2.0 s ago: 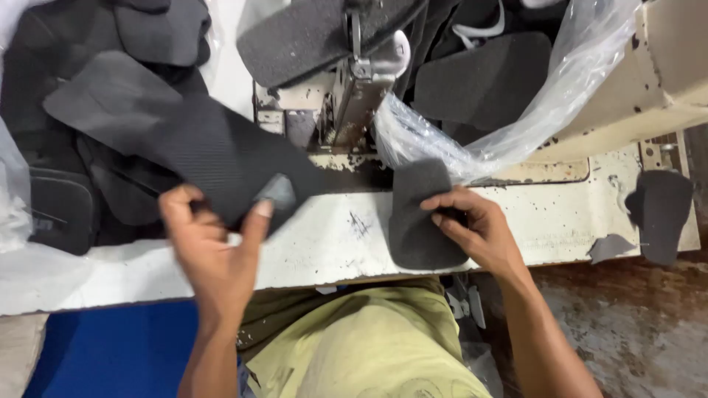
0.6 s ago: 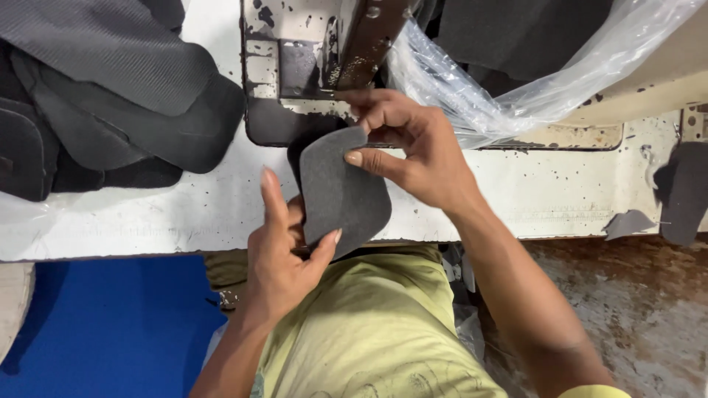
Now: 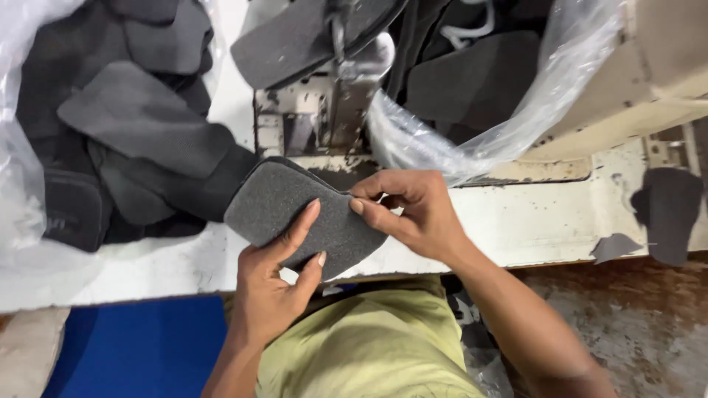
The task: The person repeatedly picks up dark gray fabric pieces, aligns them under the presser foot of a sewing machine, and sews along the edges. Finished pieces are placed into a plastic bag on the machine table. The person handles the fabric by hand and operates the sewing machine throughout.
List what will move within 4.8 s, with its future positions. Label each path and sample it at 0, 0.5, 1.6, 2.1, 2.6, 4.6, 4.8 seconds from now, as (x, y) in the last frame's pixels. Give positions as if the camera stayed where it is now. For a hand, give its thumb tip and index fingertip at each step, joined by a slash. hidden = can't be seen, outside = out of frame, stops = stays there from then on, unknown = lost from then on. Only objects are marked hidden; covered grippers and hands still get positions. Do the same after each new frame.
dark gray foam pad: (304, 216) (340, 79) outside (285, 25) (310, 19) (305, 34) (327, 70)
left hand: (320, 256)/(318, 205) (362, 145)/(327, 53) (278, 79)/(311, 9) (308, 139)/(260, 55) (290, 90)/(213, 25) outside (342, 11)/(364, 28)
right hand: (356, 208)/(353, 200) (376, 66)/(389, 64) outside outside outside outside (493, 105)/(491, 73)

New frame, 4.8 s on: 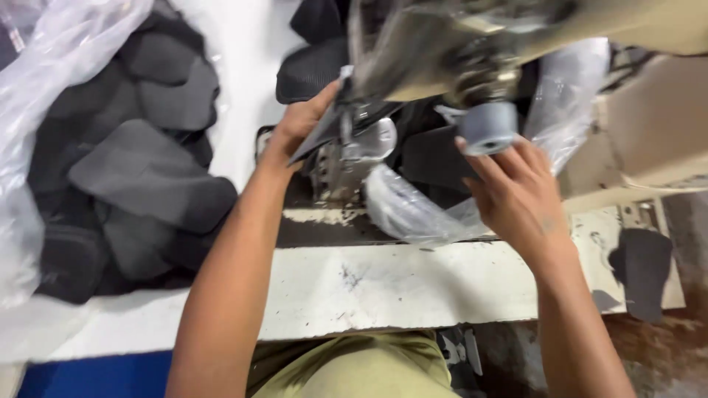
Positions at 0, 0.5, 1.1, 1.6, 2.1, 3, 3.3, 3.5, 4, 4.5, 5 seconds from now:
dark gray foam pad: (323, 130) (303, 132) (303, 132) (303, 132) (303, 132) (303, 132) (303, 132) (303, 132) hidden hidden hidden
black fabric piece with logo: (149, 175) (161, 190) (177, 278) (316, 296) (280, 322) (289, 263) (294, 228) hidden hidden hidden hidden
dark gray foam pad: (434, 160) (471, 183) (383, 287) (416, 256) (319, 266) (314, 308) (303, 269) (314, 200) (303, 139) (303, 112) (277, 96)
left hand: (338, 75)/(357, 89) (163, 196)/(101, 198) (170, 277)/(173, 252) (304, 327)/(299, 292) (283, 278)/(298, 273) (316, 348)/(330, 295) (321, 308)/(318, 257) (354, 250)/(319, 171) (284, 207)/(310, 122) (265, 171)/(298, 121) (277, 174)/(296, 102)
right hand: (477, 166)/(474, 141) (492, 164)/(492, 153) (396, 287)/(382, 274) (415, 283)/(411, 265) (322, 297)/(318, 258) (335, 272)/(340, 245) (356, 248)/(357, 239) (370, 159)/(379, 146) (380, 152)/(386, 144) (687, 234)/(677, 235) unknown

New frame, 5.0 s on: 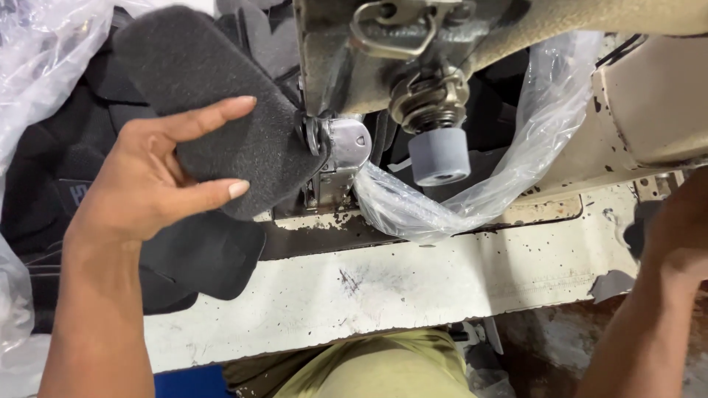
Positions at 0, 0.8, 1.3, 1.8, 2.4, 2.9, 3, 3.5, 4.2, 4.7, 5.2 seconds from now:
dark gray foam pad: (221, 111) (215, 176) (257, 210) (283, 207) (272, 164) (289, 104) (293, 154) (252, 156) stops
black fabric piece with logo: (208, 254) (208, 254) (208, 254) (208, 254) (208, 254) (208, 254) (208, 254) (208, 254) (208, 254) (144, 308) (244, 312)
dark gray foam pad: hidden (463, 195) (463, 195) (463, 195) (463, 195) (463, 195) (463, 195) (413, 227) (350, 267) (368, 278) (306, 320)
left hand: (239, 190)/(247, 112) (283, 190)/(211, 127) (226, 253)/(159, 192) (286, 244)/(263, 199) (296, 202)/(218, 142) (276, 48)/(292, 41) (293, 107)/(314, 123) (303, 273)/(299, 250) (353, 265)/(334, 231) (207, 294)/(171, 295) (259, 323)/(244, 326)

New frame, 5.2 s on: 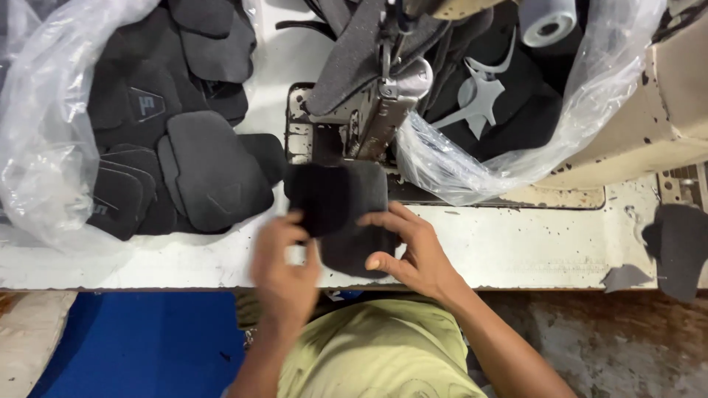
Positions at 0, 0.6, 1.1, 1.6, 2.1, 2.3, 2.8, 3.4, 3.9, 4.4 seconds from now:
black fabric piece with logo: (326, 199) (357, 222) (334, 244) (354, 181) hidden hidden hidden hidden hidden hidden
dark gray foam pad: (360, 238) (445, 177) (369, 214) (377, 218) (366, 229) (356, 201) (369, 114) (351, 41) (346, 38) (321, 78)
left hand: (312, 240)/(302, 237) (341, 247)/(340, 233) (326, 215)/(343, 214) (357, 260)/(319, 199) (348, 270)/(369, 224) (355, 249)/(364, 196) (388, 159)/(363, 84) (313, 99)/(349, 45) (313, 102)/(348, 45) (354, 148)/(330, 77)
right hand: (367, 261)/(367, 226) (441, 217)/(444, 194) (371, 241)/(375, 215) (395, 217)/(415, 173) (368, 214)/(382, 175) (403, 201)/(396, 180) (404, 93)/(415, 91) unknown

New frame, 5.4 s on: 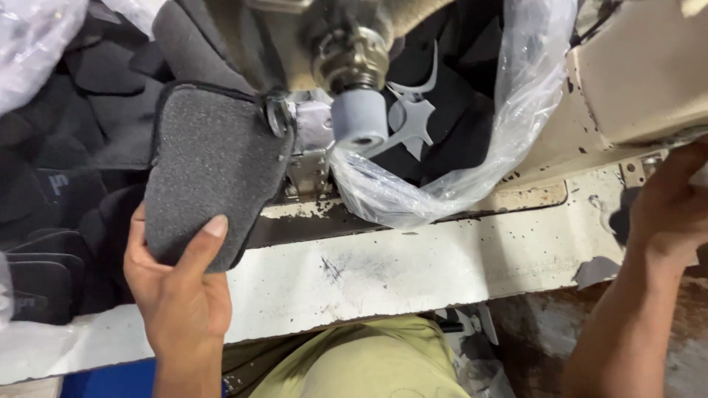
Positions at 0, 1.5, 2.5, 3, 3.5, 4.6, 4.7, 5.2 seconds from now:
dark gray foam pad: (212, 171) (247, 74) (250, 100) stops
black fabric piece with logo: (116, 227) (116, 227) (116, 227) (116, 227) (116, 227) (116, 227) (126, 254) (285, 264)
light gray foam pad: hidden hidden hidden hidden hidden (353, 265) (339, 276) (333, 310)
pronged gray and blue cutout: (412, 125) (412, 125) (416, 124) (398, 185) (414, 210) hidden hidden hidden
curved light gray strip: (418, 86) (418, 86) (423, 90) (401, 156) (568, 218) hidden hidden hidden
left hand: (215, 222)/(174, 179) (212, 53)/(201, 21) (415, 187)/(410, 150) (365, 137)/(405, 145) (411, 225)/(417, 205) (168, 271)/(113, 271) (146, 271)/(71, 281) (282, 322)/(263, 309)

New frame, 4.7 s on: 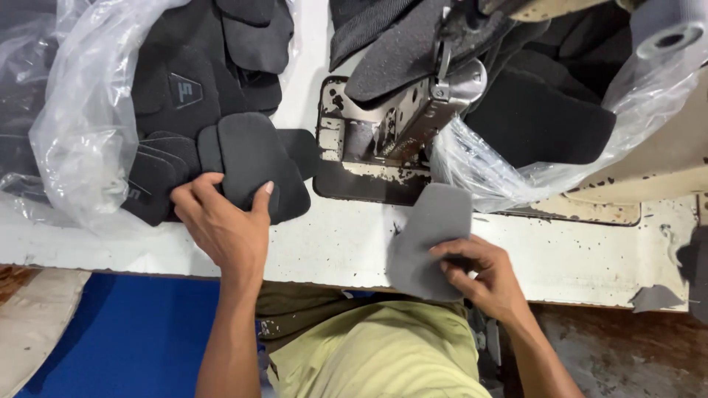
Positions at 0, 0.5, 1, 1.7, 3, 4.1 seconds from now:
black fabric piece with logo: (261, 166) (406, 207) (372, 201) (369, 174) hidden hidden
light gray foam pad: (431, 241) (429, 267) (443, 202) (403, 204) (442, 105) (424, 40)
left hand: (268, 187)/(213, 176) (402, 257)/(392, 239) (376, 229)/(381, 211) (384, 243)/(353, 179) (441, 163)/(445, 73) (384, 95)/(428, 39)
right hand: (449, 270)/(437, 253) (428, 228)/(423, 226) (445, 238)/(451, 216) (410, 224)/(420, 177) (494, 81)/(502, 85) outside

